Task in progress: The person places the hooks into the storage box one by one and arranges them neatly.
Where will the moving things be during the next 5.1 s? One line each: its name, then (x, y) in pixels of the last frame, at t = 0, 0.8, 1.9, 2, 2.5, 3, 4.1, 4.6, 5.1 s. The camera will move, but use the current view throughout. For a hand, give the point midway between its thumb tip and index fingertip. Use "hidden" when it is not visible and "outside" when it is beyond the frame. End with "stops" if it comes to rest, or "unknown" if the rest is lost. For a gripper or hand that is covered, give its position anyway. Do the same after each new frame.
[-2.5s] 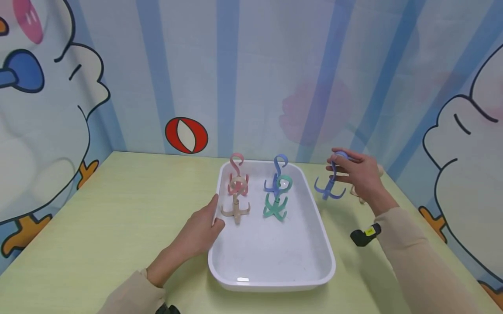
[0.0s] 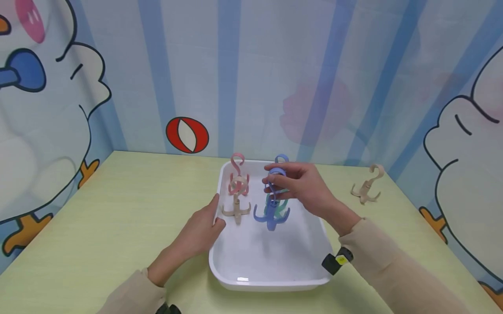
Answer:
blue plastic four-claw hook: (272, 206) (247, 223) (236, 231) stops
right hand: (266, 174) (239, 194) (228, 205) (227, 205) (228, 209) (235, 198) (294, 174) (318, 170) (336, 171)

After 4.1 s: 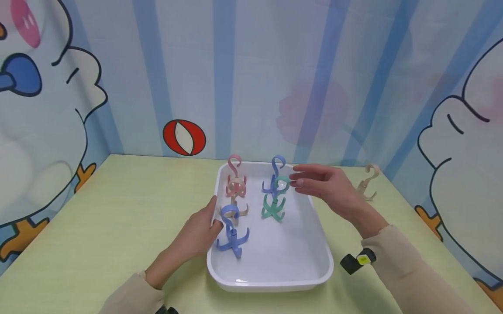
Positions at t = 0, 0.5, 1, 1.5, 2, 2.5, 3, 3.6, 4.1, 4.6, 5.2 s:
right hand: (290, 175) (315, 171) (332, 172) (337, 173) (341, 174) (351, 174) (359, 173) (367, 174) (369, 171) (371, 165) (359, 167)

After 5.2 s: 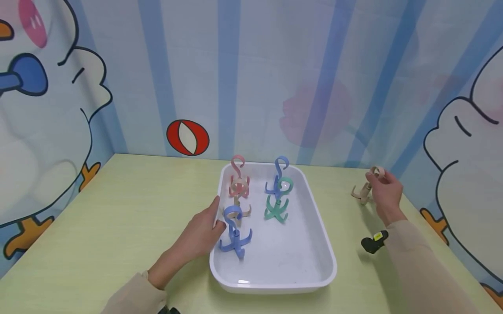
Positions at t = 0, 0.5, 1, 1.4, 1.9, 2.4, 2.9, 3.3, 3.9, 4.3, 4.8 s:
beige plastic four-claw hook: (367, 188) (367, 187) (364, 188) (361, 187) (357, 186) (355, 187) (349, 187) (345, 188) (341, 190) (335, 192) (331, 193)
right hand: (363, 169) (359, 169) (357, 169) (353, 168) (350, 165) (348, 166) (344, 167) (338, 167) (333, 167) (331, 166) (327, 167)

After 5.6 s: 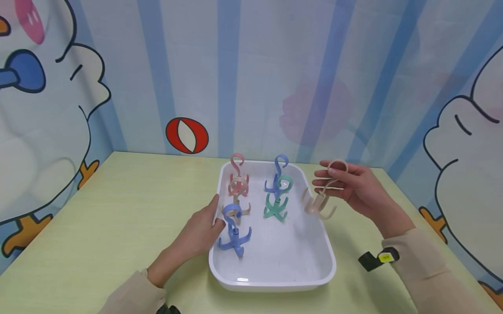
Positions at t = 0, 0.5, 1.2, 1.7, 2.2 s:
beige plastic four-claw hook: (321, 197) (311, 206) (295, 224) (289, 231) (288, 233)
right hand: (317, 170) (306, 180) (287, 200) (281, 209) (279, 211)

